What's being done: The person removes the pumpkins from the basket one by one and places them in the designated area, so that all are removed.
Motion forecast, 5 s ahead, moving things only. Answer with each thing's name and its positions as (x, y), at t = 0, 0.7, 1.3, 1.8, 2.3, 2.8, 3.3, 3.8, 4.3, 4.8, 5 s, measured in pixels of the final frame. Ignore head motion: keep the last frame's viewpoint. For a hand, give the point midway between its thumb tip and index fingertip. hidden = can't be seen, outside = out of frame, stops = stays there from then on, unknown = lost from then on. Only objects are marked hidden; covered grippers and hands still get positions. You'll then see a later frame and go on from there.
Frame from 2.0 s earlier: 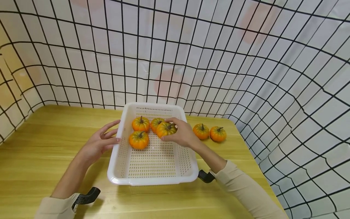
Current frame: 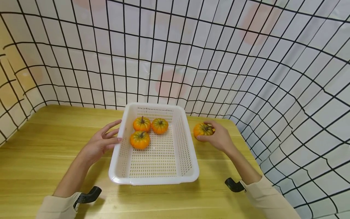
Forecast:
small orange pumpkin: (203, 132) (206, 141) (207, 146) (207, 147) stops
right hand: (203, 129) (206, 138) (207, 143) (207, 144) (207, 144) (206, 143) (209, 136) (202, 125) (187, 120) (171, 119) (166, 120)

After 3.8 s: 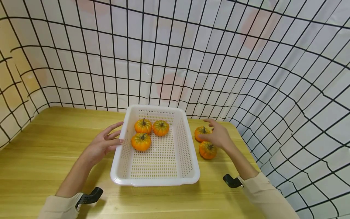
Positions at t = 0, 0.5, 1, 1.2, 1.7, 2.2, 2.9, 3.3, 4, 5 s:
right hand: (203, 127) (188, 122) (173, 120) (167, 122) (156, 125) (148, 129) (143, 135) (141, 138) stops

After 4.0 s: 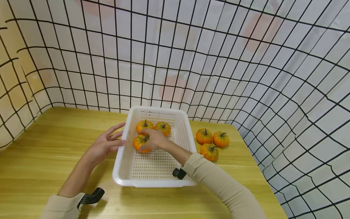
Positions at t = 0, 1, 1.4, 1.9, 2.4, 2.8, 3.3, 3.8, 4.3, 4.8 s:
small orange pumpkin: (143, 144) (143, 142) (145, 140) (145, 133) (148, 130) (155, 126) (162, 125) (172, 124) (188, 124) (206, 126)
right hand: (142, 140) (142, 138) (144, 135) (144, 131) (148, 127) (154, 124) (160, 123) (171, 121) (187, 121) (205, 123)

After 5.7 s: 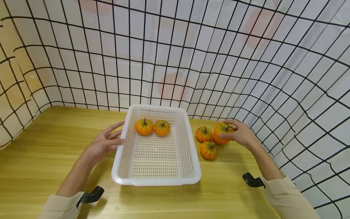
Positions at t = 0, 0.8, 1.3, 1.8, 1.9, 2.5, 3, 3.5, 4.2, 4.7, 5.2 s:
small orange pumpkin: (224, 133) (230, 141) (230, 148) (229, 151) stops
right hand: (222, 127) (229, 137) (231, 143) (230, 147) (229, 147) (228, 148) (228, 148) (228, 148) (230, 146) (230, 136) (218, 126)

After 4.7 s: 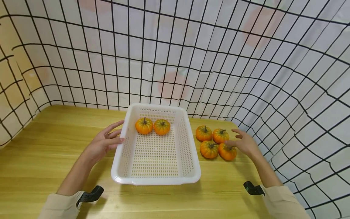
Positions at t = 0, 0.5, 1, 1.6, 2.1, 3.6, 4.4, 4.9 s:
right hand: (230, 135) (218, 125) (202, 119) (185, 117) (175, 115) (161, 116) (161, 121) (160, 123)

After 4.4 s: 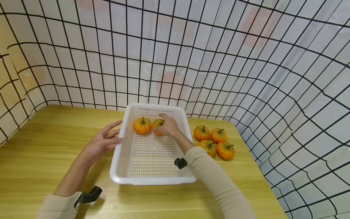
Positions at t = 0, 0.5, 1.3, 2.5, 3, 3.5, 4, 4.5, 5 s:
small orange pumpkin: (159, 127) (160, 127) (160, 127) (160, 126) (161, 125) (161, 121) (167, 119) (177, 121) (186, 123)
right hand: (159, 121) (158, 123) (160, 124) (160, 123) (161, 122) (161, 118) (166, 116) (176, 118) (185, 120)

